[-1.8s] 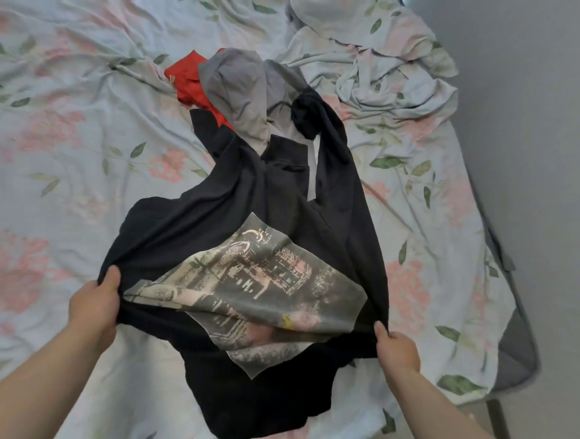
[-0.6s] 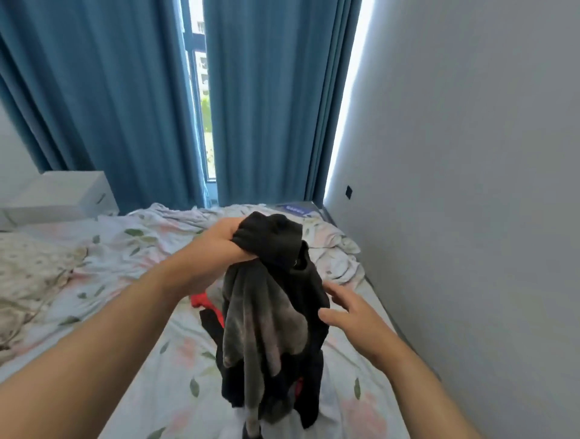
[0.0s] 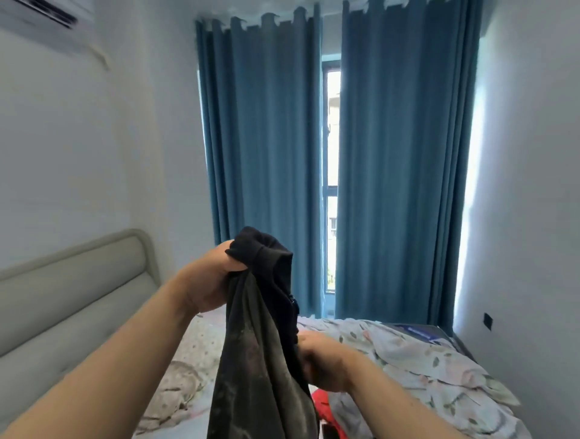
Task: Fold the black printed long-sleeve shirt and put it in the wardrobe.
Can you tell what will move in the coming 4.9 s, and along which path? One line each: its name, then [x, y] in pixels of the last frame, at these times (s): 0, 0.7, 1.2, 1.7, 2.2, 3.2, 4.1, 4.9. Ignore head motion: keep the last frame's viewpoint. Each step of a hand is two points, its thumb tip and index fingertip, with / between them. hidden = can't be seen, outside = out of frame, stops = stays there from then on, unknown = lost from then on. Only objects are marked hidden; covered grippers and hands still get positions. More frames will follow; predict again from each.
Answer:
black printed long-sleeve shirt: [261, 371] outside [197, 426] outside outside outside outside outside
left hand: [267, 273]/[278, 263] [28, 275]/[10, 266] outside outside outside outside outside outside
right hand: [283, 367]/[274, 359] [260, 250]/[276, 252] [286, 194]/[288, 211] [277, 206]/[274, 217] [254, 229]/[259, 240] [236, 211]/[242, 218] [164, 388]/[170, 396] outside

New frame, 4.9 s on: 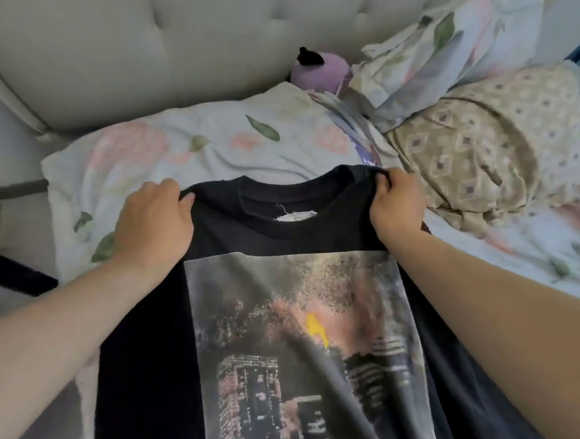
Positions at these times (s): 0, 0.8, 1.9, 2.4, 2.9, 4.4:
black printed long-sleeve shirt: [299, 398] [285, 284] [295, 323] [315, 369] [357, 415] outside
left hand: [182, 192]/[167, 210] [201, 155]/[190, 160] [212, 287]/[184, 250] outside outside outside
right hand: [385, 174]/[382, 185] [326, 144]/[332, 142] [332, 282]/[322, 254] outside/[445, 436] outside outside

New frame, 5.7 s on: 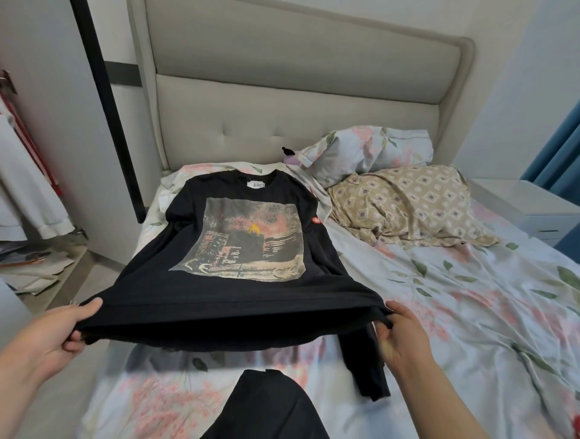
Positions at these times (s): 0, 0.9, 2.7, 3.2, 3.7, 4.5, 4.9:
black printed long-sleeve shirt: [245, 262] [244, 271] [252, 269] [252, 272] [304, 259] [350, 220] [315, 249]
left hand: [97, 306]/[91, 314] [121, 343]/[113, 352] [275, 319]/[272, 295] [370, 321]/[361, 291] [408, 278]/[415, 257] [408, 233]/[409, 234] [388, 254]/[388, 246]
right hand: [382, 323]/[383, 306] [334, 321]/[344, 327] [429, 285]/[428, 287] [438, 303]/[432, 302] [449, 288]/[442, 290] [448, 306]/[448, 306] [419, 318]/[407, 301]

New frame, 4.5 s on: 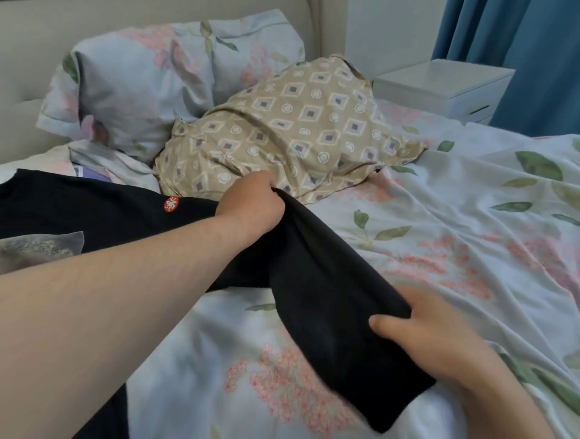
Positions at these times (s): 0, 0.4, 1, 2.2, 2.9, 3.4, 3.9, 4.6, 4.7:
black printed long-sleeve shirt: [82, 231] outside outside outside outside outside outside outside outside
left hand: [266, 194]/[273, 195] [240, 252]/[233, 236] [29, 304]/[43, 255] outside outside [97, 240]/[78, 255] [60, 191]/[60, 187] [57, 237]/[65, 239] [53, 235]/[65, 238]
right hand: [368, 323]/[367, 323] [312, 388]/[289, 345] outside [28, 396]/[51, 416] [140, 287]/[150, 304] [136, 294]/[158, 282] [130, 285]/[114, 263] [50, 325]/[66, 304] [81, 303]/[101, 289]

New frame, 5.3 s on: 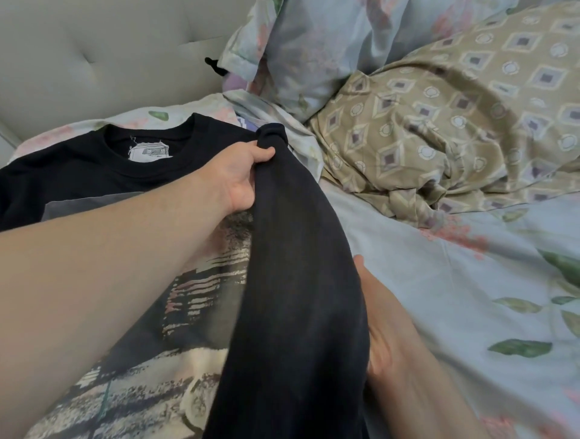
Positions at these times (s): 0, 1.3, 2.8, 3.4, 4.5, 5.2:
black printed long-sleeve shirt: [168, 353] [169, 377] outside outside outside outside
left hand: [274, 154]/[285, 145] [270, 224]/[275, 219] outside outside outside outside
right hand: [345, 256]/[310, 265] [359, 265]/[368, 226] outside outside outside outside

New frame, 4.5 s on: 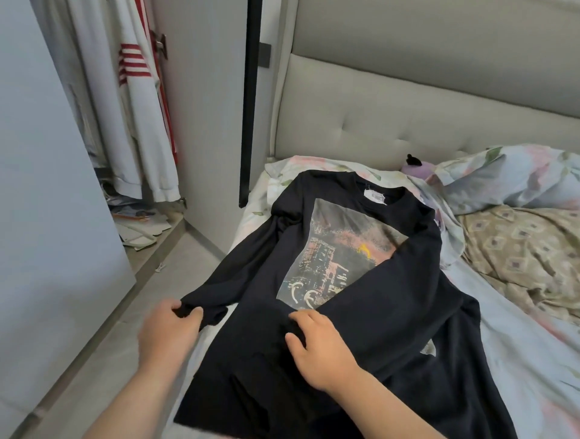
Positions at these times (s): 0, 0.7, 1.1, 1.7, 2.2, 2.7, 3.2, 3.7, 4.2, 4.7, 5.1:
black printed long-sleeve shirt: [340, 308] [330, 298] [336, 302] [341, 287] [356, 301] [352, 299] [363, 306] [360, 285] [351, 283] stops
left hand: [200, 306]/[193, 313] [230, 313]/[238, 290] [241, 309]/[242, 302] [303, 347]/[301, 340] [292, 286]/[305, 291] [280, 296]/[296, 296] [293, 292]/[292, 286] [317, 260]/[327, 267] [295, 232]/[277, 227] [288, 230]/[270, 230] [287, 230]/[278, 219]
right hand: [288, 330]/[287, 312] [239, 269]/[224, 279] [263, 307]/[247, 313] [313, 293]/[301, 285] [299, 369]/[293, 353] [318, 333]/[314, 329] [444, 387]/[446, 391] [336, 211]/[343, 212] [339, 192]/[341, 195] [344, 205]/[345, 209] [326, 193]/[322, 198]

